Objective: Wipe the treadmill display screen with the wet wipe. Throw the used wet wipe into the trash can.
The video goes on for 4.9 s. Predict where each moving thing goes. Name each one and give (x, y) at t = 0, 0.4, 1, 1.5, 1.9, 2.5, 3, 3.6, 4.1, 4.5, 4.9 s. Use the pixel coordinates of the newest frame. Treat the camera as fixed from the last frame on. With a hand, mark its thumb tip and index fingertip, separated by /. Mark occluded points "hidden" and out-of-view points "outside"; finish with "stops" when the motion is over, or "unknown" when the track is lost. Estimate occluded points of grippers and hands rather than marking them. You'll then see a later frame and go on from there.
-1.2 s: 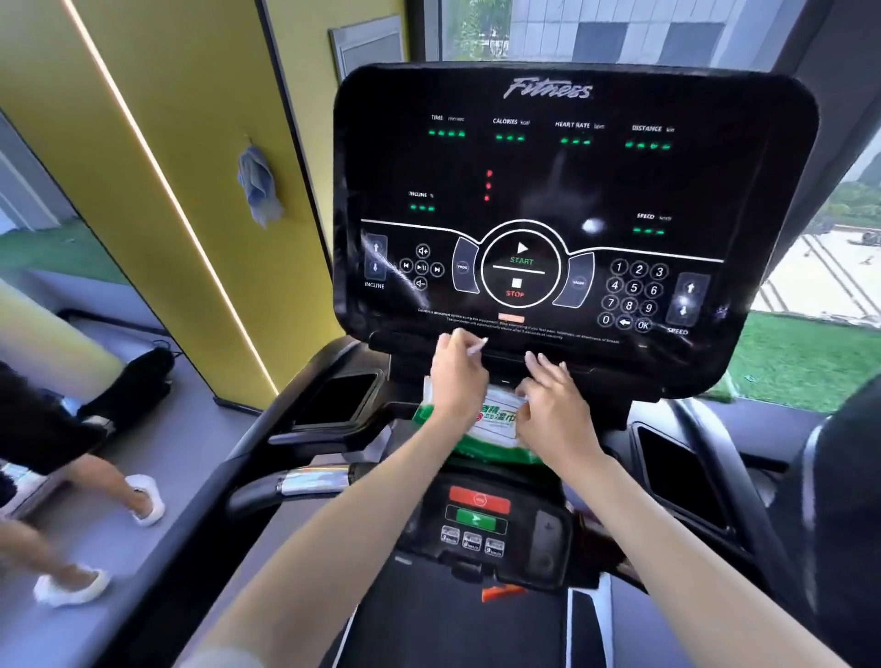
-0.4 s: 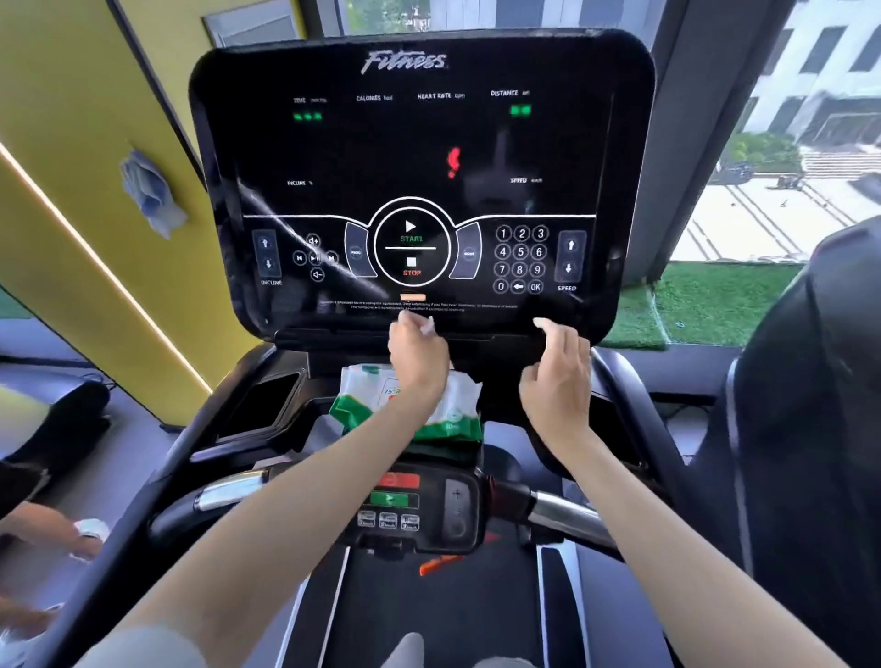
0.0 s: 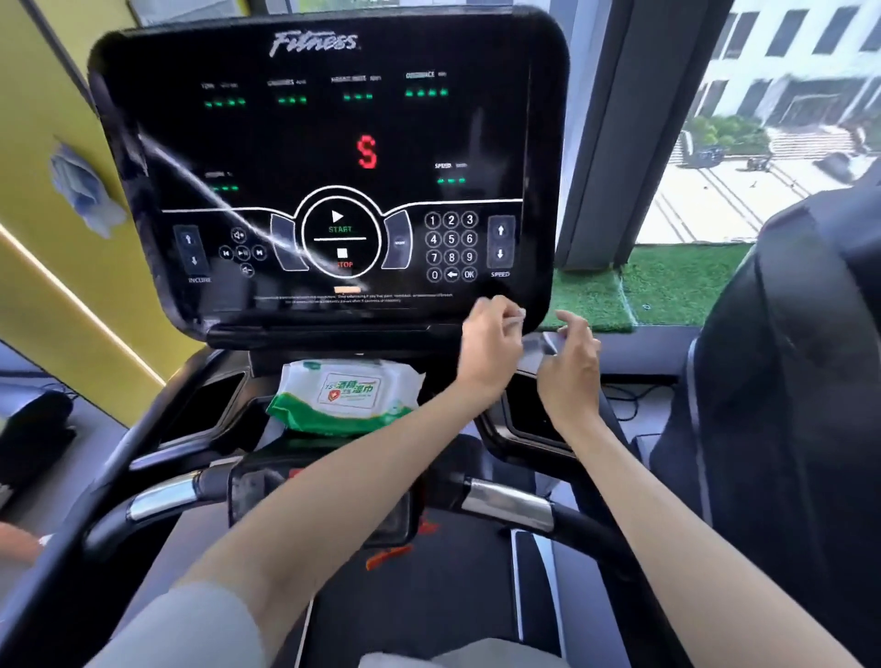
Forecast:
white wet wipe: (513, 320) (519, 310) (531, 318) (543, 321) (550, 181) (510, 358) (365, 294) (321, 357) outside hidden hidden
left hand: (504, 324)/(508, 322) (499, 325)/(513, 317) (506, 326)/(523, 316) (516, 320)/(532, 316) (539, 163)/(550, 165) (507, 337)/(520, 334) (353, 290)/(358, 272) (301, 365)/(300, 357) outside unknown
right hand: (561, 359)/(559, 315) (557, 355)/(540, 328) (571, 346)/(550, 317) (566, 332)/(550, 317) (573, 312)/(546, 290) (561, 347)/(539, 340) (380, 317)/(380, 316) (340, 368)/(334, 366) outside unknown

